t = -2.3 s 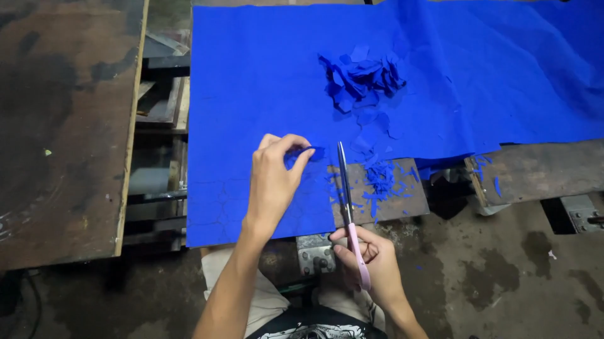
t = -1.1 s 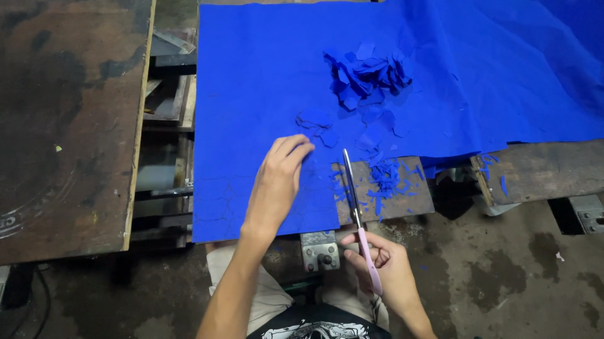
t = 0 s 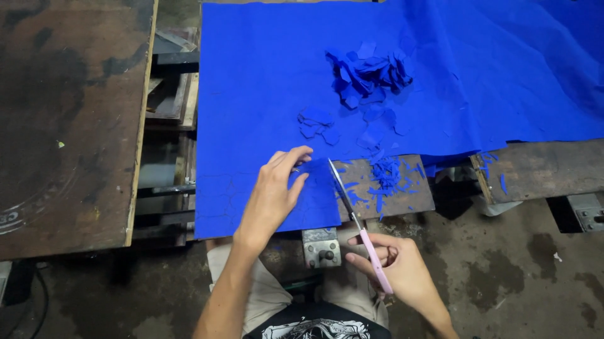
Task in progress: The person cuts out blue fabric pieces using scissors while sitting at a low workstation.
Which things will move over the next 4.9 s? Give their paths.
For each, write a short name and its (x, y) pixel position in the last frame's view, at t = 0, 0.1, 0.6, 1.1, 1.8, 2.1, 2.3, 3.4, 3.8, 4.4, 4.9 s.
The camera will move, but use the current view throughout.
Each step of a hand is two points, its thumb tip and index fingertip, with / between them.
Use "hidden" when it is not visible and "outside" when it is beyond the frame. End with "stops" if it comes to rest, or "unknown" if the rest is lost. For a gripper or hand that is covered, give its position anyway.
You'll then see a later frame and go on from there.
pink-handled scissors: (356, 218) (359, 217) (361, 216) (372, 209) (385, 187) (380, 178) (377, 176) (379, 160) (381, 155) (376, 151) (376, 152)
left hand: (306, 177)/(313, 151) (312, 171)/(316, 158) (317, 168)/(327, 167) (313, 172)/(314, 165) (335, 193)/(344, 184) (332, 207)/(351, 197) (333, 209)/(345, 203) (333, 232)/(344, 202) (330, 228)/(346, 205) (327, 228)/(342, 202) (320, 225)/(334, 202)
right hand: (348, 257)/(346, 248) (350, 257)/(350, 249) (355, 252)/(354, 247) (369, 253)/(371, 241) (400, 227)/(407, 221) (408, 215)/(410, 201) (406, 211)/(415, 193) (417, 186)/(408, 181) (423, 175)/(412, 174) (421, 164)/(414, 172) (419, 165)/(407, 170)

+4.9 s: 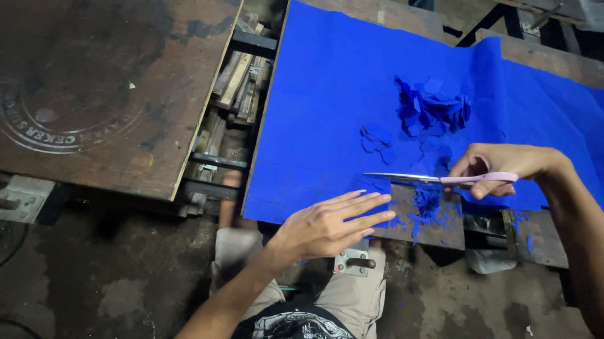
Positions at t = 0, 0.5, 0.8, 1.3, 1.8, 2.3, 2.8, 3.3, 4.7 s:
pink-handled scissors: (428, 179) (405, 178) (403, 177) (402, 178) (398, 180) (394, 179) (385, 176) (377, 172) (358, 169)
right hand: (473, 201)/(450, 203) (442, 201)/(426, 200) (441, 200)/(425, 199) (440, 200)/(421, 200) (429, 201)/(420, 201) (432, 199)/(415, 202) (416, 198)/(406, 197) (409, 191)/(403, 195) (384, 188)/(377, 193)

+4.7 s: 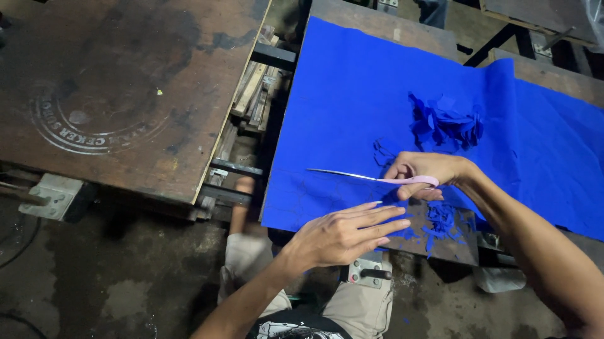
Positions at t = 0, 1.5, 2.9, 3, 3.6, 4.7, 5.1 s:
pink-handled scissors: (372, 179) (343, 173) (330, 168) (329, 169) (337, 169) (347, 161) (405, 164)
blue fabric strip with traced outlines: (333, 205) (333, 205) (333, 205) (333, 205) (335, 199) (352, 208) (356, 206)
left hand: (387, 240)/(411, 223) (384, 234)/(405, 218) (384, 234)/(405, 218) (384, 234)/(404, 219) (388, 245)/(401, 220) (405, 247)/(419, 221) (389, 231)/(401, 220)
right hand: (398, 199)/(389, 204) (370, 194)/(381, 194) (352, 188)/(374, 185) (351, 193)/(373, 188) (365, 193)/(369, 192) (375, 191)/(370, 177) (409, 208)/(418, 196)

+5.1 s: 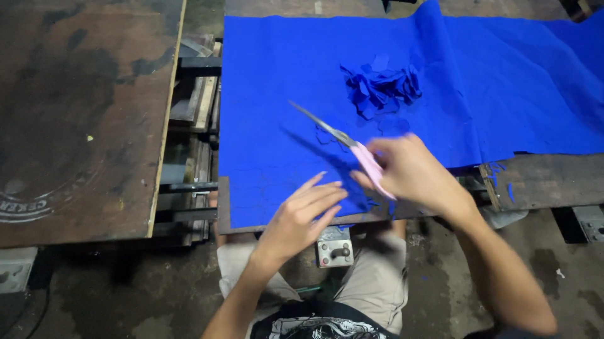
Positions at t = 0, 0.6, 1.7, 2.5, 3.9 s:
pink-handled scissors: (343, 138) (366, 215) (349, 183) (339, 189) (339, 189)
small bunch of blue fabric cutouts: (329, 136) (329, 136) (329, 136) (329, 136) (342, 138)
left hand: (343, 209)/(350, 195) (338, 217)/(332, 211) (336, 196)/(349, 172) (338, 186)/(339, 179) (341, 140)/(341, 119)
right hand: (357, 181)/(365, 166) (374, 251)/(390, 257) (394, 213)/(381, 197) (383, 160)/(399, 117) (394, 113)/(388, 102)

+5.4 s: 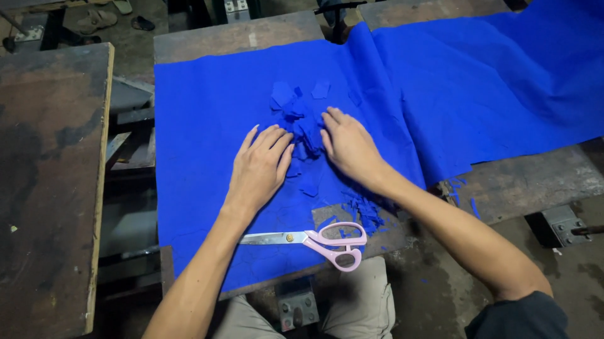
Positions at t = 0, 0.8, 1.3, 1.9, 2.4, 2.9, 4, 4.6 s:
large pile of blue fabric cutouts: (304, 132) (305, 136) (295, 137) (286, 135) (284, 146) (290, 145) (276, 140) (276, 140)
left hand: (295, 147)/(294, 136) (277, 139)/(273, 132) (285, 145)/(272, 118) (276, 162)/(275, 132) (235, 144)/(242, 117) (279, 170)/(285, 133) (299, 252)/(311, 234) (282, 256)/(300, 242)
right hand: (322, 131)/(322, 114) (348, 94)/(342, 90) (334, 98)/(320, 90) (297, 146)/(294, 132) (312, 151)/(309, 116) (318, 164)/(316, 158) (363, 218)/(355, 215) (351, 233)/(340, 230)

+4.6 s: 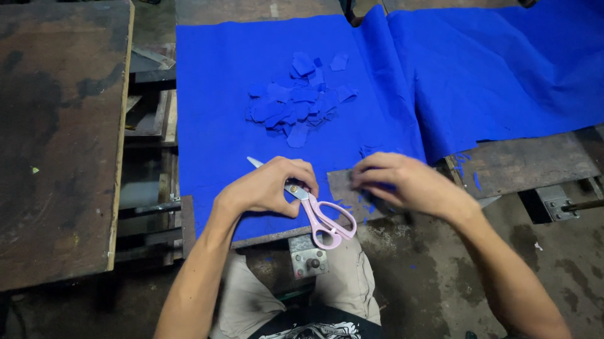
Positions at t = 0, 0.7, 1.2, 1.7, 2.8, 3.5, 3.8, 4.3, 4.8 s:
pink-handled scissors: (297, 191) (300, 190) (304, 188) (324, 186) (329, 185) (328, 185) (326, 185) (317, 184) (324, 176)
heap of thin blue fabric scraps: (376, 162) (379, 162) (379, 162) (377, 169) (385, 188) hidden hidden hidden hidden
left hand: (298, 209)/(315, 198) (303, 209)/(317, 200) (307, 208)/(323, 199) (325, 199)/(345, 193) (350, 224)/(347, 192) (328, 207)/(343, 191) (320, 197)/(337, 189) (315, 200)/(328, 187) (319, 185)/(332, 175)
right hand: (365, 191)/(354, 189) (342, 216)/(337, 213) (352, 206)/(344, 202) (375, 181)/(367, 172) (372, 183)/(367, 174) (391, 192)/(386, 188) (387, 194)/(386, 189) (349, 221)/(348, 210) (355, 204)/(356, 186)

